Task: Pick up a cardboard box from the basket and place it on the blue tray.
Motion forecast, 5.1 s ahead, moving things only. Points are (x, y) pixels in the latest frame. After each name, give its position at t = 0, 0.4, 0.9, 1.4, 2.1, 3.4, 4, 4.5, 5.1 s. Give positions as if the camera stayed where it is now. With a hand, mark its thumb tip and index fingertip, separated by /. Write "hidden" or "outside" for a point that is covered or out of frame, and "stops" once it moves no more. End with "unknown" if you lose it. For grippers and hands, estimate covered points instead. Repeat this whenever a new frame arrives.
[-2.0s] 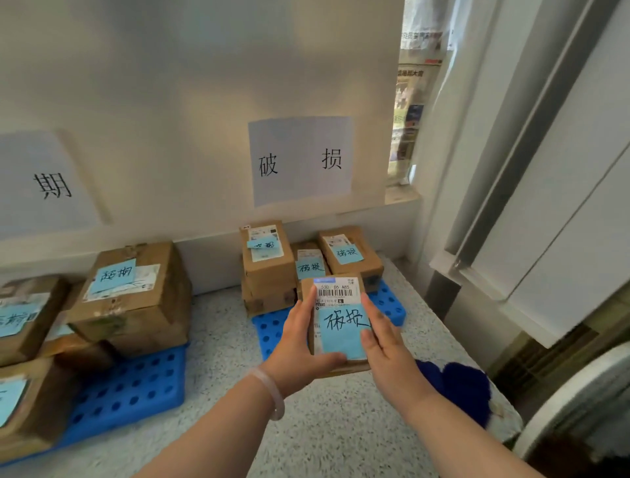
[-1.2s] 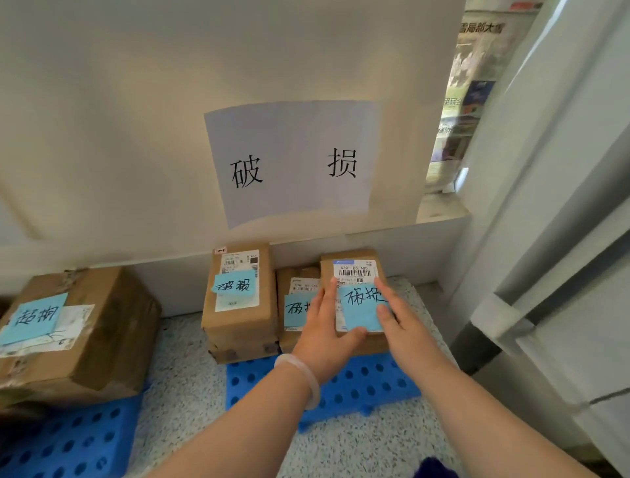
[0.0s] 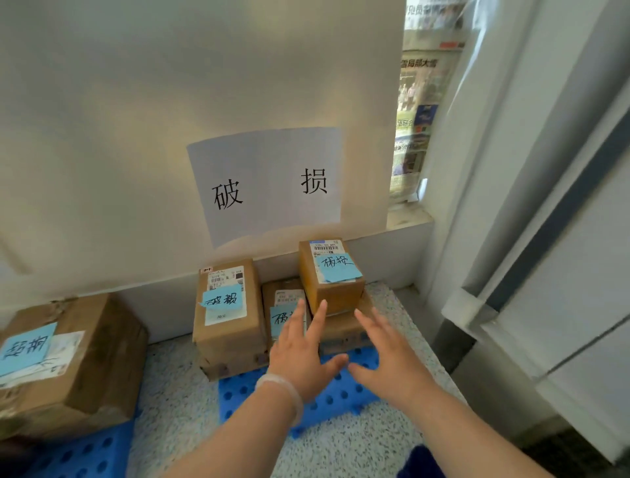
left hand: (346, 350)/(320, 297) outside/(380, 404) outside outside outside outside outside outside outside
right hand: (344, 360)/(357, 305) outside/(426, 443) outside outside outside unknown

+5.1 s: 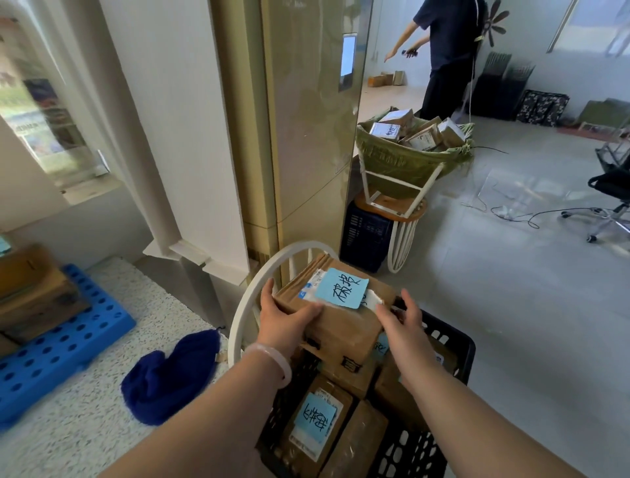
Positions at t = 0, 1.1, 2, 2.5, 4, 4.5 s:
black-printed cardboard box with blue 破损 note: (337, 307) outside outside outside stops
left hand: (326, 303)/(274, 277) outside outside outside (156, 449)/(154, 372) (352, 420)/(346, 358)
right hand: (375, 301)/(400, 287) outside outside outside (132, 473)/(170, 385) (350, 434)/(385, 382)

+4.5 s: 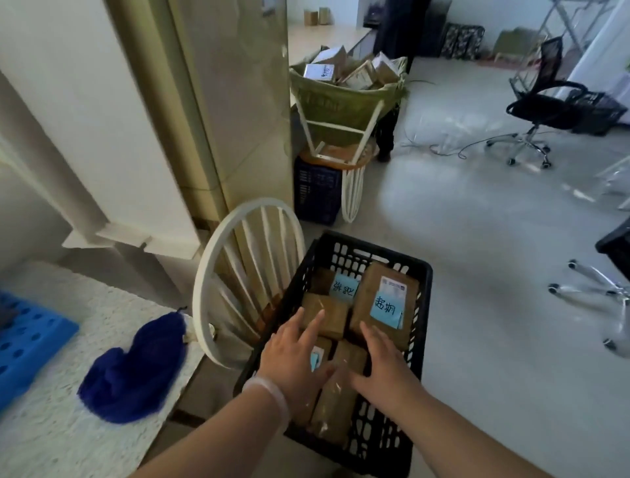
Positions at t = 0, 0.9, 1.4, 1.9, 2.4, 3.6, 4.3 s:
wide cardboard box with QR label and blue 超期 note: (385, 306) (385, 298) (383, 290) (319, 268) outside hidden hidden
left hand: (338, 357)/(322, 303) (374, 320)/(367, 286) (375, 311)/(361, 275) (321, 310)/(283, 254) outside unknown
right hand: (337, 370)/(362, 316) (383, 310)/(404, 287) (376, 301)/(396, 277) (319, 295)/(334, 244) outside unknown

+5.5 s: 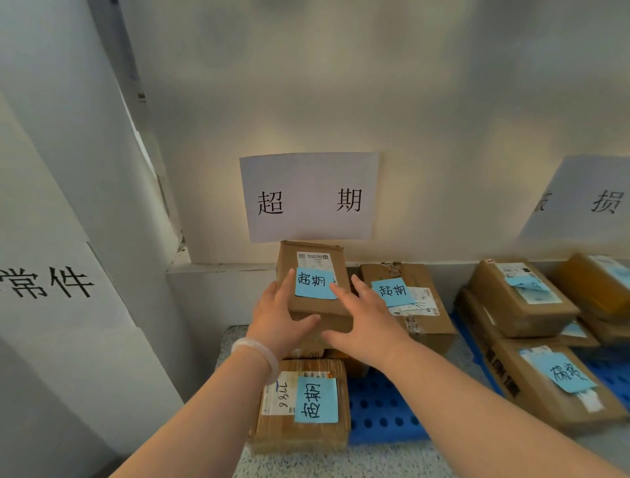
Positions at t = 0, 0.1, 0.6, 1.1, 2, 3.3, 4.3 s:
left hand: (317, 312)/(289, 265) (328, 317)/(300, 266) (541, 452)/(523, 360) unknown
right hand: (320, 329)/(332, 277) (329, 341)/(342, 283) outside/(533, 389) unknown

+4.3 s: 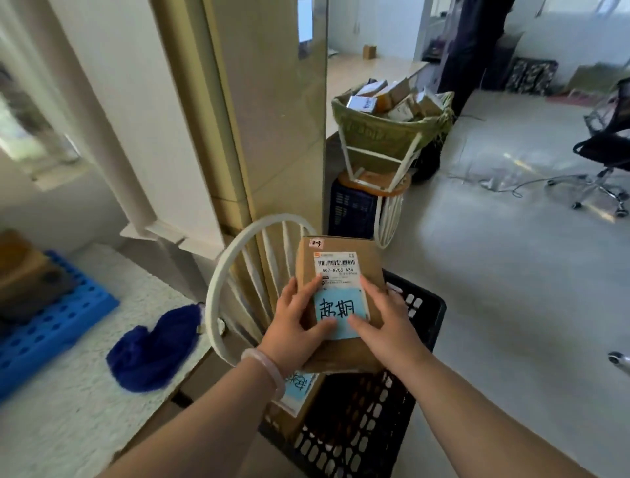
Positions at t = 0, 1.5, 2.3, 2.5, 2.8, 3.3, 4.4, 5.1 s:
cardboard box with barcode label, corner sticker and blue 超期 note: (340, 304) outside outside outside outside outside outside outside
left hand: (336, 313)/(327, 273) outside outside outside outside outside outside outside
right hand: (347, 312)/(359, 273) outside outside outside outside outside outside outside

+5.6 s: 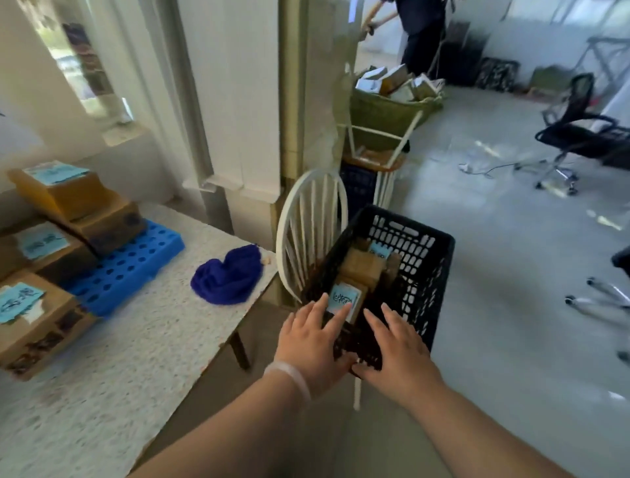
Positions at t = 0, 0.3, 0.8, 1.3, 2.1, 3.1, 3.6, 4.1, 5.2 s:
narrow cardboard box with upside-down blue 超期 note: (344, 301) (344, 301) (347, 287) (346, 302) (393, 250) (431, 176) stops
left hand: (356, 349)/(350, 294) (363, 311)/(358, 272) (353, 289)/(346, 266) (354, 304)/(337, 282) (392, 259)/(374, 228) (433, 201)/(398, 152) (429, 200)/(401, 156) (423, 210)/(396, 160) (410, 182)/(421, 154)
right hand: (350, 358)/(366, 302) (367, 323)/(384, 284) (358, 303)/(375, 288) (349, 307)/(366, 288) (395, 258)/(414, 232) (429, 180)/(444, 166) (429, 180)/(435, 178) (428, 182)/(455, 129) (440, 166)/(448, 157)

